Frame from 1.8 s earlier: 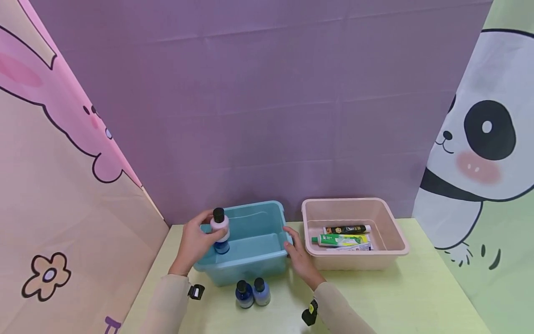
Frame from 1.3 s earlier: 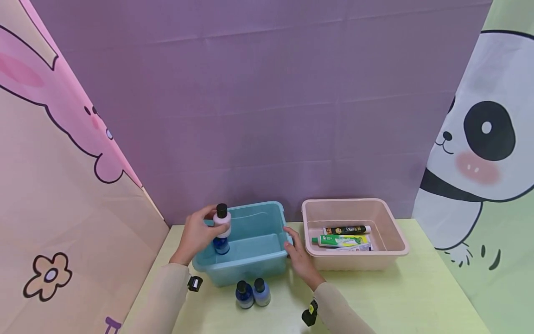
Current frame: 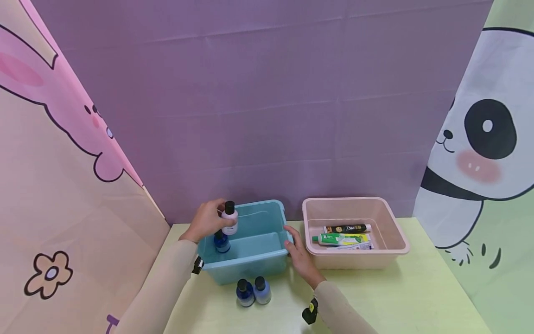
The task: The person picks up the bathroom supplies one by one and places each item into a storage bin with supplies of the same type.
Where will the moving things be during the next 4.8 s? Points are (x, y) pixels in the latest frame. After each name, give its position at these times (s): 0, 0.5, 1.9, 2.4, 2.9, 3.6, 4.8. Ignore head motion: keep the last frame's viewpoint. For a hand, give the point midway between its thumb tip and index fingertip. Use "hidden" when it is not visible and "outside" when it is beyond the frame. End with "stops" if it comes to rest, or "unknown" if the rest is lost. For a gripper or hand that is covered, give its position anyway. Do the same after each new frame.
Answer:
pale pink bottle with black cap: (229, 218) (231, 220) (232, 225) (249, 244) stops
left hand: (228, 211) (229, 214) (230, 219) (227, 219) (227, 218) (229, 227) (233, 270)

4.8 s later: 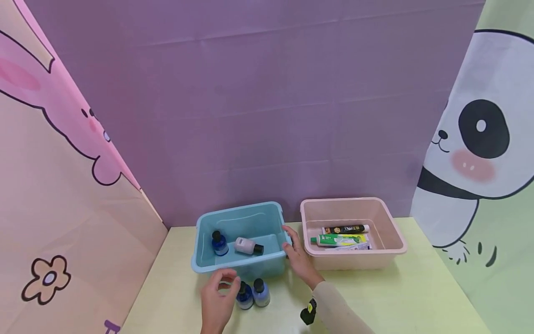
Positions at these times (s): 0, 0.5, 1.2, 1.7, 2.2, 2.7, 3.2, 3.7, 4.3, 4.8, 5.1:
dark blue bottle with black cap: (244, 296) (244, 296) (243, 293) (243, 293) (243, 292) (243, 293) (242, 294) (240, 292) (234, 288) (231, 285) (230, 284)
left hand: (231, 272) (240, 283) (241, 286) (241, 287) (240, 287) (241, 287) (240, 288) (239, 286) (233, 281) (230, 279) (229, 278)

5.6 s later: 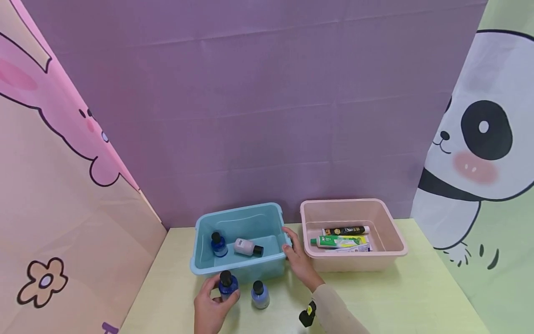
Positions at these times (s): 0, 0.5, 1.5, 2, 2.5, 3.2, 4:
dark blue bottle with black cap: (228, 284) (226, 281) (215, 268) (213, 260) (213, 253) (217, 242) (220, 235)
left hand: (228, 278) (226, 275) (216, 263) (214, 256) (213, 247) (215, 238) (220, 232)

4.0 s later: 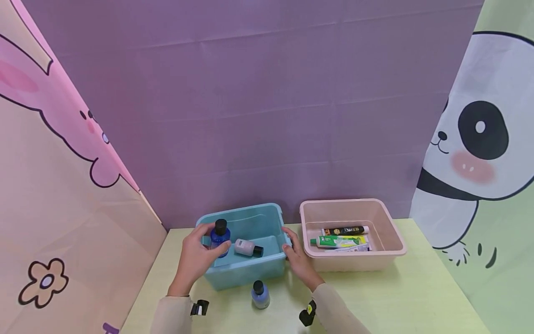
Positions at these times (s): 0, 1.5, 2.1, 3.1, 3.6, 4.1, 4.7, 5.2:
dark blue bottle with black cap: (220, 236) (224, 230) (224, 229) (224, 228) (225, 227) (228, 226) stops
left hand: (220, 232) (223, 227) (223, 227) (224, 227) (224, 227) stops

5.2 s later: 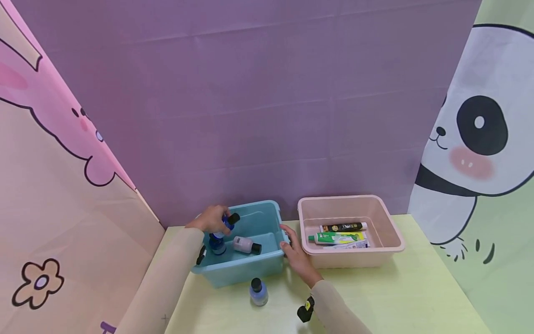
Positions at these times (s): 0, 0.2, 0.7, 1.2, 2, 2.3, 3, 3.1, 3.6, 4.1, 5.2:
dark blue bottle with black cap: (228, 223) (228, 224) (227, 226) (231, 253) stops
left hand: (226, 224) (225, 225) (225, 226) (224, 225) (232, 227) (235, 229) (238, 254) (239, 259) (245, 273) (250, 275) (255, 284)

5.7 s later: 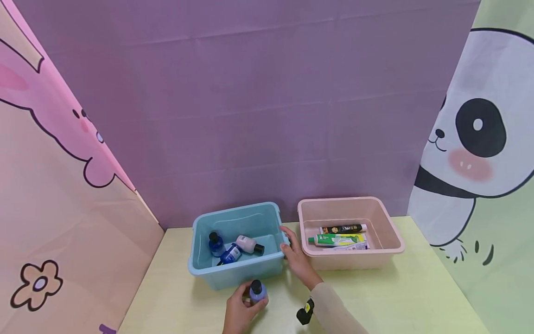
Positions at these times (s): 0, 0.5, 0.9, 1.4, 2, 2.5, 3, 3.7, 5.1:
lavender-blue bottle with black cap: (258, 291) (258, 291) (256, 292) (253, 291) (250, 290) (250, 288) (251, 286) (250, 284) (242, 273)
left hand: (255, 287) (255, 288) (254, 289) (252, 287) (249, 286) (248, 284) (250, 282) (249, 278) (240, 267)

